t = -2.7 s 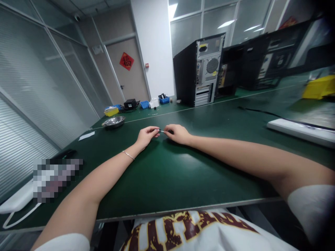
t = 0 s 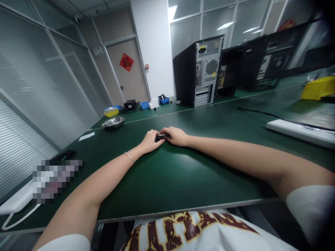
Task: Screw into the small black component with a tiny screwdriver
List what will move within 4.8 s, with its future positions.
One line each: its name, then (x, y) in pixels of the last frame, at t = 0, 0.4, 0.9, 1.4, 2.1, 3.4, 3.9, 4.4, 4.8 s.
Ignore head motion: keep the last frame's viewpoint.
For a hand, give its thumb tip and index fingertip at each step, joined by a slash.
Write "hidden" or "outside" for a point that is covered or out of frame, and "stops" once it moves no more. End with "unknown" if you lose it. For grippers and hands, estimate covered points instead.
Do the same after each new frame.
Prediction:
small black component: (158, 138) (158, 133) (160, 134) (160, 133) (158, 133) (158, 136) (160, 133) (161, 134) (156, 130)
tiny black-handled screwdriver: (165, 135) (168, 131) stops
left hand: (164, 140)/(161, 137) (161, 138)/(160, 130) (164, 140)/(162, 131) (164, 137)/(163, 130) (160, 136)/(162, 130) (162, 138)/(166, 132) (161, 137)/(163, 126) (162, 139)/(164, 127) (159, 132)/(160, 126)
right hand: (166, 138)/(160, 134) (164, 135)/(162, 128) (163, 136)/(160, 129) (164, 135)/(159, 128) (165, 133)/(160, 126) (163, 136)/(164, 134) (164, 134)/(164, 130) stops

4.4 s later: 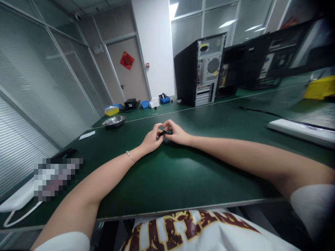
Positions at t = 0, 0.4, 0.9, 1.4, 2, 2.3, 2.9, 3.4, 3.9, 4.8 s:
small black component: (162, 133) (157, 129) (156, 130) (158, 132) (158, 132) (159, 133) (160, 132) (157, 130) (158, 129) (160, 132)
left hand: (163, 138)/(165, 126) (159, 131)/(160, 125) (158, 131)/(160, 128) (161, 132)/(163, 130) (161, 133)/(163, 130) (162, 133)/(163, 131) (163, 134)/(163, 131) (160, 131)/(159, 127) stops
right hand: (165, 136)/(164, 128) (164, 132)/(165, 128) (164, 132)/(163, 133) stops

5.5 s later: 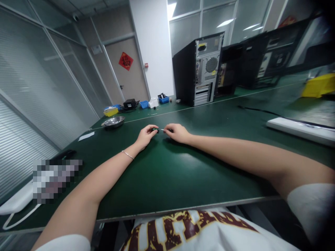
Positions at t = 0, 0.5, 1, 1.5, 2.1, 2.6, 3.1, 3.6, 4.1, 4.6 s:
small black component: (156, 130) (157, 130) (157, 135) (158, 137) (158, 136) (159, 132) stops
left hand: (158, 131)/(157, 128) (159, 132)/(159, 128) (162, 136)/(161, 133) (156, 132)/(160, 131) (163, 140)/(164, 135) (160, 137)/(160, 129) (162, 138)/(161, 129) (163, 140)/(161, 131) (160, 133)/(160, 128) (160, 135)/(160, 129)
right hand: (165, 131)/(164, 133) (165, 131)/(163, 133) (165, 131)/(164, 132) (165, 131)/(164, 132) (164, 138)/(164, 136) (164, 134)/(163, 131) (163, 134)/(162, 131) (163, 136)/(163, 133) (164, 134)/(157, 130) (164, 134)/(157, 130)

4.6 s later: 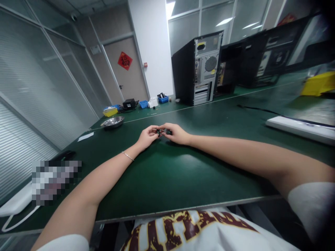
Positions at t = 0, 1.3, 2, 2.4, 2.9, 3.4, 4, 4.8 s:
right hand: (163, 134)/(156, 130) (161, 132)/(161, 131) (162, 130)/(163, 134) (162, 131)/(163, 134) (162, 133)/(162, 136) (163, 131)/(162, 132) stops

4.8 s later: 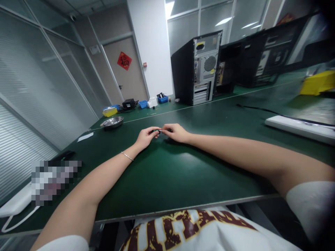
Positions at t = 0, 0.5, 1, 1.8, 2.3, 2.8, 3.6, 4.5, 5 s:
left hand: (160, 132)/(161, 129) (159, 132)/(158, 128) (158, 133)/(160, 134) (162, 141)/(162, 134) (159, 141)/(160, 133) (160, 139)/(160, 130) (163, 141)/(162, 133) (159, 134)/(159, 130) (158, 132)/(159, 128)
right hand: (163, 131)/(162, 134) (164, 130)/(163, 132) (163, 130)/(163, 132) (163, 139)/(164, 138) (169, 132)/(164, 132) (165, 140)/(165, 136) (162, 137)/(161, 134) (163, 133)/(159, 128) (161, 133)/(161, 129)

